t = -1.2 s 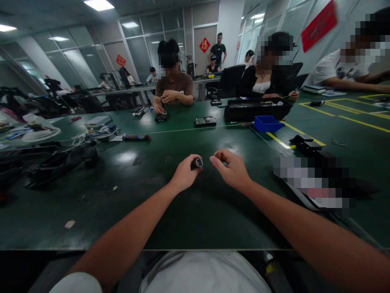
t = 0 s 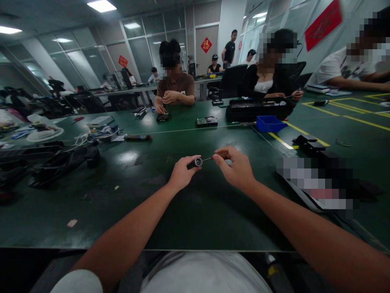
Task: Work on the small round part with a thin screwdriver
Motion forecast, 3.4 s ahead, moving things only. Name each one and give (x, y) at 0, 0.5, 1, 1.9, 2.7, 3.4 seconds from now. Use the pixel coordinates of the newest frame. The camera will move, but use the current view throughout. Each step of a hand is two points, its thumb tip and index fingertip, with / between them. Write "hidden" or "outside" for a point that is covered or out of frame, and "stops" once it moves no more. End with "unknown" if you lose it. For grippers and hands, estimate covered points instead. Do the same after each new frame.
black cylindrical part with silver rim: (195, 163) (195, 164) (194, 162) (195, 165) (187, 158) (200, 163)
left hand: (199, 167)/(201, 156) (199, 168)/(201, 156) (197, 165)/(200, 154) (198, 169)/(201, 159) (192, 161)/(191, 152) (202, 165)/(204, 163)
right hand: (214, 156)/(215, 157) (216, 154)/(212, 153) (221, 147)/(218, 151) (218, 150)/(215, 153) stops

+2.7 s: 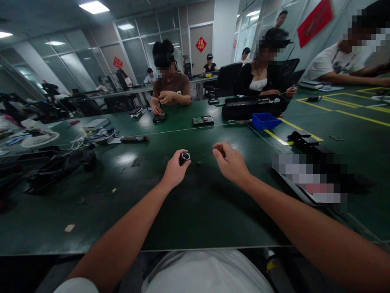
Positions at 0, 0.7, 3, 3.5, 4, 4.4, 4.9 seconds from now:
black cylindrical part with silver rim: (184, 158) (197, 162) hidden hidden hidden hidden hidden
black cylindrical part with silver rim: hidden hidden hidden hidden (41, 176) (160, 168) (191, 165)
left hand: (189, 161)/(188, 152) (199, 164)/(201, 163) unknown
right hand: (214, 150)/(211, 149) (214, 150)/(211, 149) (212, 152)/(210, 151) (212, 152)/(210, 151) (212, 152)/(210, 152) (211, 151)/(211, 152) (222, 145)/(220, 147)

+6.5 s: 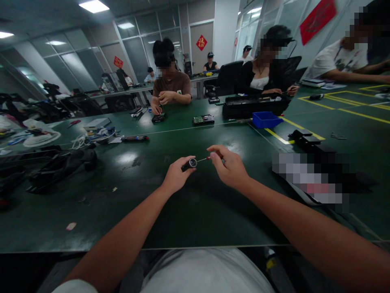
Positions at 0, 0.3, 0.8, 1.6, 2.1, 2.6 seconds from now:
thin red-handled screwdriver: (207, 158) (206, 158) (209, 155) (208, 157) (213, 152) (212, 152)
left hand: (193, 169)/(195, 157) (193, 168)/(195, 157) (192, 167)/(195, 156) (195, 170)/(198, 160) (191, 161)/(191, 152) (195, 162)/(193, 161)
right hand: (212, 153)/(206, 152) (211, 153)/(207, 149) (218, 142)/(217, 148) (212, 151)/(209, 154) (216, 147)/(213, 149) (217, 146)/(213, 148)

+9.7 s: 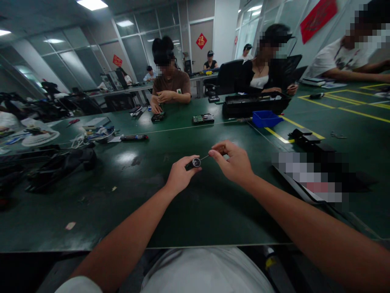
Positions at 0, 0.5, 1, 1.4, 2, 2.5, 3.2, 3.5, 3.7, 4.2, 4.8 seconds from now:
right hand: (210, 151)/(212, 152) (213, 150)/(208, 153) (214, 145)/(212, 148) (220, 139)/(218, 146) (217, 144)/(214, 147) (211, 148)/(215, 154) (213, 152)/(212, 148) (219, 140)/(216, 147) (219, 140)/(218, 146) (216, 145)/(214, 147) (214, 146)/(213, 149)

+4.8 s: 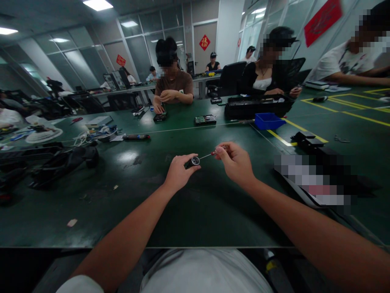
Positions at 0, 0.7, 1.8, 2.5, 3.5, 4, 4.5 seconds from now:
black cylindrical part with silver rim: (193, 162) (194, 163) (193, 162) (192, 162) (193, 164) (185, 155) (188, 162)
left hand: (199, 166)/(198, 155) (199, 167)/(199, 156) (198, 165)/(198, 155) (197, 166)/(198, 156) (198, 168)/(198, 158) (191, 156)/(191, 152) (195, 165)/(194, 163)
right hand: (217, 147)/(215, 150) (212, 151)/(219, 157) (221, 143)/(217, 147) stops

